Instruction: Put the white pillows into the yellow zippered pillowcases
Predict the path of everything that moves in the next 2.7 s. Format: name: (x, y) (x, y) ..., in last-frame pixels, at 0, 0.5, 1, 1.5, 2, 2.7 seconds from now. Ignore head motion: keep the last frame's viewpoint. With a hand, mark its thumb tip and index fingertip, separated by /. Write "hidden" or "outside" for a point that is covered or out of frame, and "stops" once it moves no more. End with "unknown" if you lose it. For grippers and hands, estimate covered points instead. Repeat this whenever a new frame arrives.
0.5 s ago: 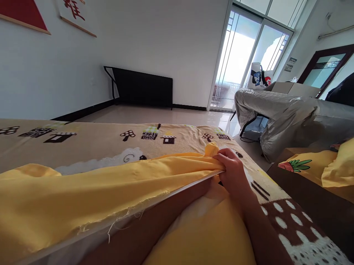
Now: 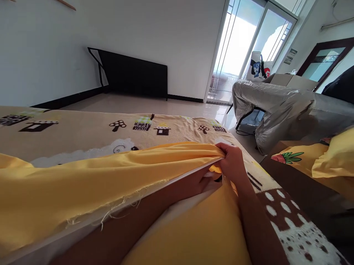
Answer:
yellow zippered pillowcase: (127, 193) (126, 194) (119, 195) (119, 193) (112, 195) (114, 195)
white pillow: (169, 213) (177, 216) (96, 235) (108, 226) (105, 224) (179, 211)
left hand: (214, 175)/(220, 163) (213, 176)/(222, 172) (204, 176)/(208, 168) (207, 179)/(210, 171) (209, 178)/(213, 167) (201, 172)/(203, 161)
right hand: (218, 160)/(210, 153) (217, 162)/(206, 155) (213, 162)/(201, 154) (215, 162)/(203, 154) (216, 163)/(203, 154) (213, 164)/(201, 158)

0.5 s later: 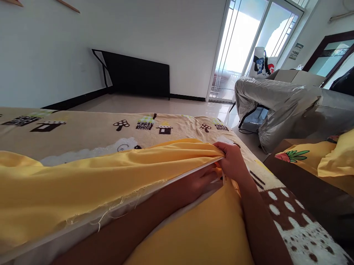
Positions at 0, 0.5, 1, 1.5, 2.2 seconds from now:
yellow zippered pillowcase: (127, 191) (121, 192) (121, 190) (114, 192) (117, 192)
white pillow: (177, 213) (100, 230) (111, 222) (107, 220) (180, 208)
left hand: (214, 175)/(222, 171) (205, 174)/(209, 166) (207, 177)/(211, 170) (209, 176)/(214, 165) (202, 170)/(204, 159)

